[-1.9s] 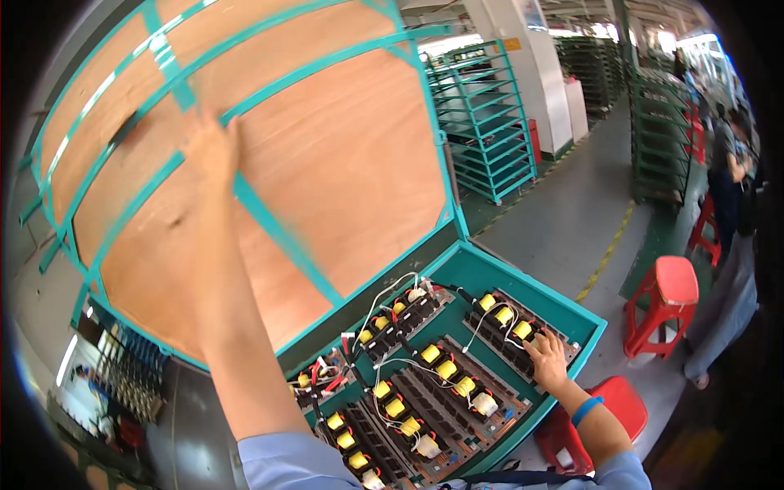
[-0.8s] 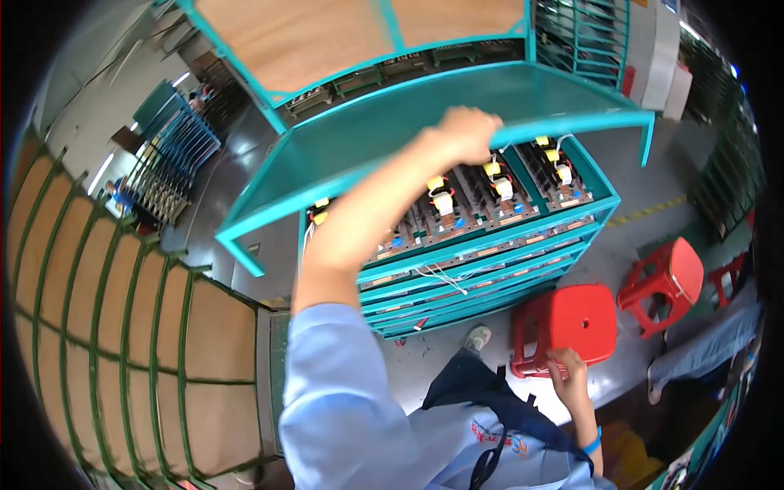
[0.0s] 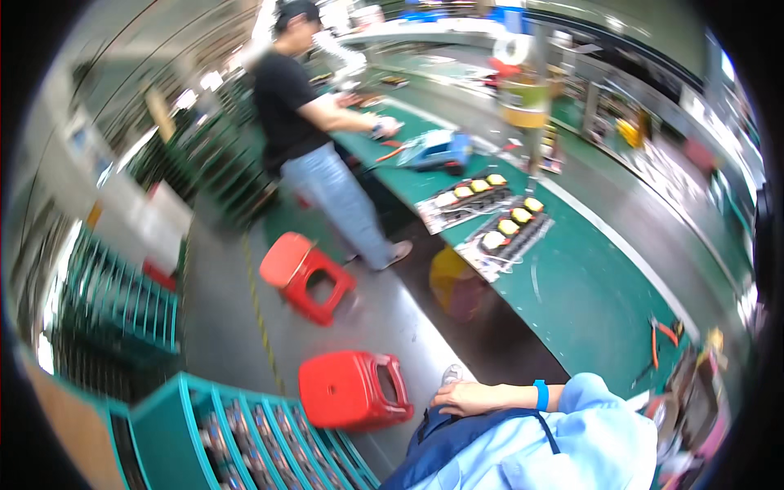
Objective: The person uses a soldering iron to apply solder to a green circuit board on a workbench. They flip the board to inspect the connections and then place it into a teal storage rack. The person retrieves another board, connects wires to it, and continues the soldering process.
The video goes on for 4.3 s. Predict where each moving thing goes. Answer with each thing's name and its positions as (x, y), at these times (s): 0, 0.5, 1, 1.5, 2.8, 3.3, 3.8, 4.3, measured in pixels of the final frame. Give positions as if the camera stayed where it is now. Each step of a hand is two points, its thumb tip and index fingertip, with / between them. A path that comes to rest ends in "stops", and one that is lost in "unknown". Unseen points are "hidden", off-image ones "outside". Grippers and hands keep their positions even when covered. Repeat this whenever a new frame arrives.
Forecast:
green circuit board with yellow transformers and wires: (506, 238) (506, 238) (515, 243) (523, 250) (597, 319) (591, 322) (594, 323) (597, 321)
left hand: (208, 483)/(191, 482) (438, 285)/(438, 279) (515, 238)/(529, 247) (520, 236)/(535, 243) (532, 305)/(544, 296) (531, 294)/(549, 283) (549, 306)/(565, 283) (548, 306)/(572, 285)
right hand: (444, 414)/(435, 406) (481, 359)/(478, 350) (512, 337)/(517, 329) (530, 334)/(538, 326) (630, 340)/(640, 332) (627, 327)/(635, 324) (630, 341)/(635, 338) (645, 324)/(639, 330)

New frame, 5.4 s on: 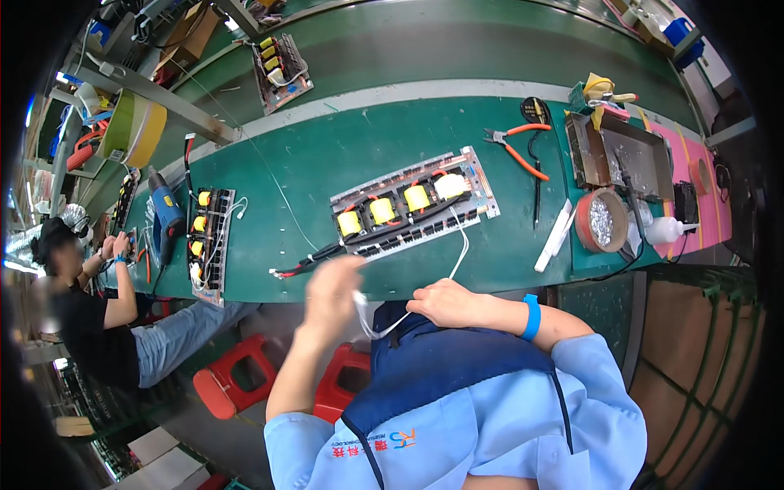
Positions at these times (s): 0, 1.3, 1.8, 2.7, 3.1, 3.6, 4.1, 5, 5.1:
green circuit board with yellow transformers and wires: (412, 205) (412, 209) (411, 209) (411, 208) (421, 245) (414, 231) (417, 234) (430, 252) (428, 252)
left hand: (364, 285)/(358, 258) (353, 259)/(345, 250) (351, 269)/(344, 257) (351, 246)/(339, 205) (337, 263)/(355, 234) (336, 248)/(354, 223) (342, 255)/(355, 226) (352, 295)/(350, 251) (354, 295)/(351, 250)
right hand: (424, 311)/(421, 309) (413, 235)/(411, 225) (449, 224)/(444, 222) (462, 203)/(444, 166) (477, 230)/(462, 206) (475, 214)/(459, 196) (476, 221)/(459, 201) (512, 251)/(507, 244) (510, 251)/(506, 244)

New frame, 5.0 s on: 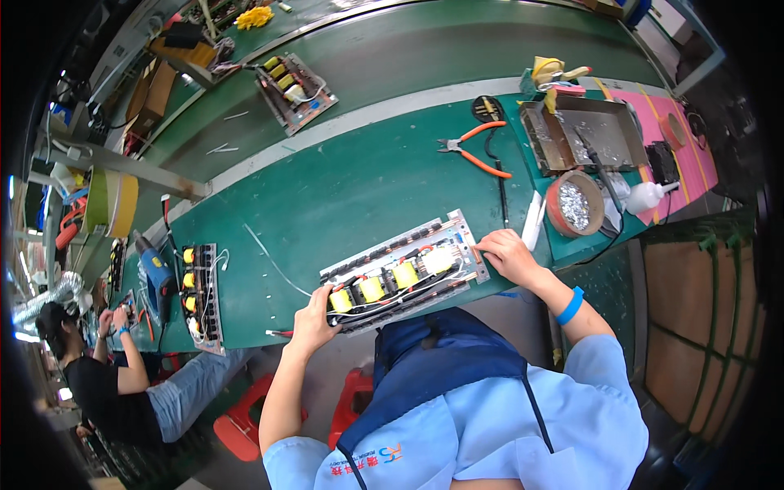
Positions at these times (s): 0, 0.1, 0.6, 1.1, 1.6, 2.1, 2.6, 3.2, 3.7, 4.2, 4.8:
green circuit board with yellow transformers and wires: (402, 274) (401, 274) (396, 274) (396, 272) (401, 270) (418, 269) (409, 268) (406, 283) (409, 287) (411, 292) (415, 292)
left hand: (340, 326)/(330, 284) (342, 325)/(330, 284) (338, 315)/(329, 276) (330, 310)/(325, 271) (313, 281)/(321, 300) (275, 300)/(334, 295) (301, 303)/(328, 293) (323, 308)/(336, 300) (331, 315)/(343, 306) (329, 318)/(343, 308) (339, 317)/(353, 309)
right hand: (487, 255)/(481, 249) (486, 255)/(480, 249) (485, 247)/(477, 240) (485, 250)/(476, 242) (491, 221)/(496, 225) (492, 218)/(495, 229) (489, 226)/(485, 234) (481, 240)/(480, 251) (490, 232)/(486, 243) (493, 228)/(491, 239) (502, 219)/(495, 228)

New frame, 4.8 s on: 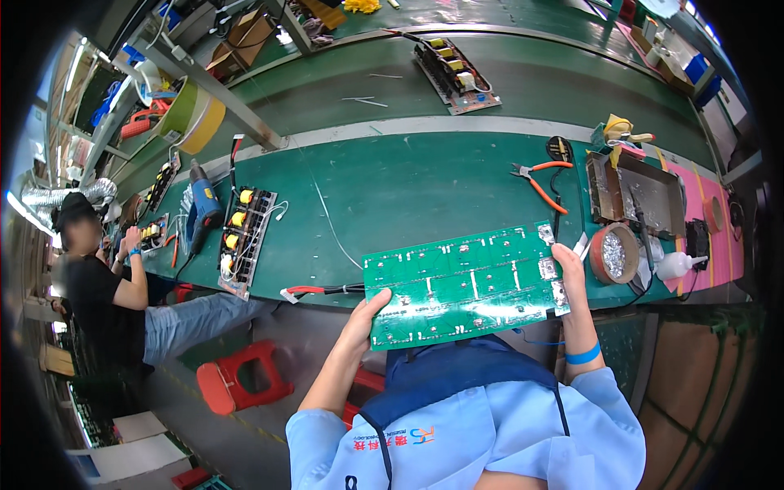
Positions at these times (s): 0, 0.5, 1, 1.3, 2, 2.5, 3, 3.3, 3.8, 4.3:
green circuit board with yellow transformers and wires: (463, 288) (468, 285) (468, 283) (471, 283) (454, 280) (454, 280) (453, 281) (455, 279) (478, 256) (471, 260)
left hand: (387, 290)/(398, 289) (391, 285)/(406, 284) (370, 273)/(400, 278) (368, 277)/(396, 277) (373, 275)/(397, 276) (369, 274)/(392, 276) (368, 280)/(391, 280) (367, 277)/(390, 277) (377, 245)/(402, 247) (382, 256)/(401, 255)
right hand: (553, 245)/(546, 251) (560, 242)/(552, 247) (567, 238)/(550, 242) (565, 242)/(548, 244) (527, 241)/(517, 246) (484, 299)/(488, 266) (481, 304)/(482, 274) (532, 265)/(529, 256) (560, 263)/(557, 245) (563, 268)/(557, 246)

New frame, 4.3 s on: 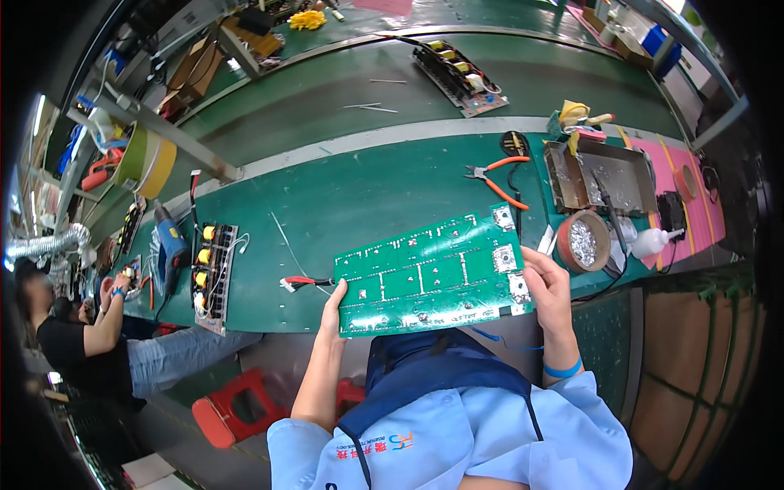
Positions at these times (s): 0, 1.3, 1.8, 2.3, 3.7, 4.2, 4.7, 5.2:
green circuit board with yellow transformers and wires: (430, 273) (413, 264) stops
left hand: (342, 279)/(362, 275) (343, 268)/(358, 268) stops
right hand: (525, 270)/(516, 247) (459, 269)/(459, 248) (451, 279)/(450, 258) (453, 275)/(451, 257) (514, 239)/(504, 232) (507, 236)/(487, 233) (507, 239)/(488, 238) (504, 239)/(483, 238)

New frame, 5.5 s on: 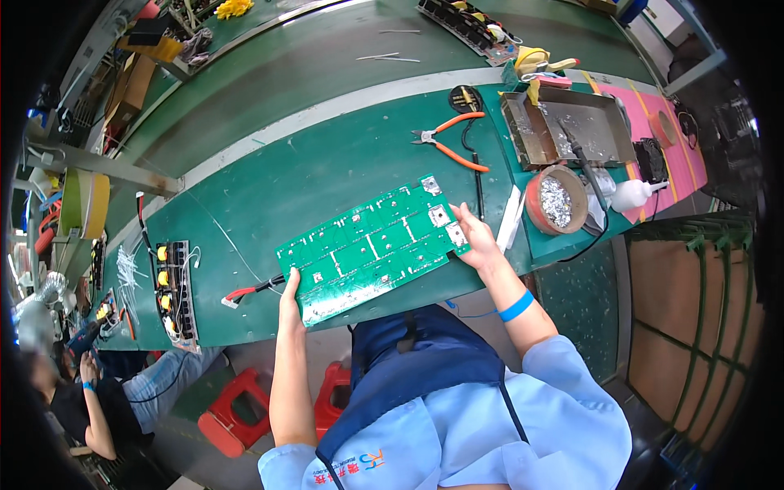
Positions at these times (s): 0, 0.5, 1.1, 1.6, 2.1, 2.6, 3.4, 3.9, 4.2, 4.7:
green circuit board with yellow transformers and wires: (371, 250) (373, 251) (372, 255) (371, 263) (369, 265) (369, 269) (364, 260) (365, 247) (365, 247) hidden
second circuit board with yellow transformers and black heat sinks: (470, 27) (470, 27) (470, 27) (470, 27) (470, 27) (470, 27) (470, 27) (470, 27) (470, 27) (523, 34)
right hand: (464, 203)/(437, 204) (455, 208)/(433, 207) (459, 226)/(433, 216) (459, 243)/(429, 227) (456, 250)/(428, 231) (459, 255)/(436, 237) (453, 240)/(439, 223) (462, 229)/(456, 217) (498, 273)/(496, 271) (608, 282)/(609, 273)

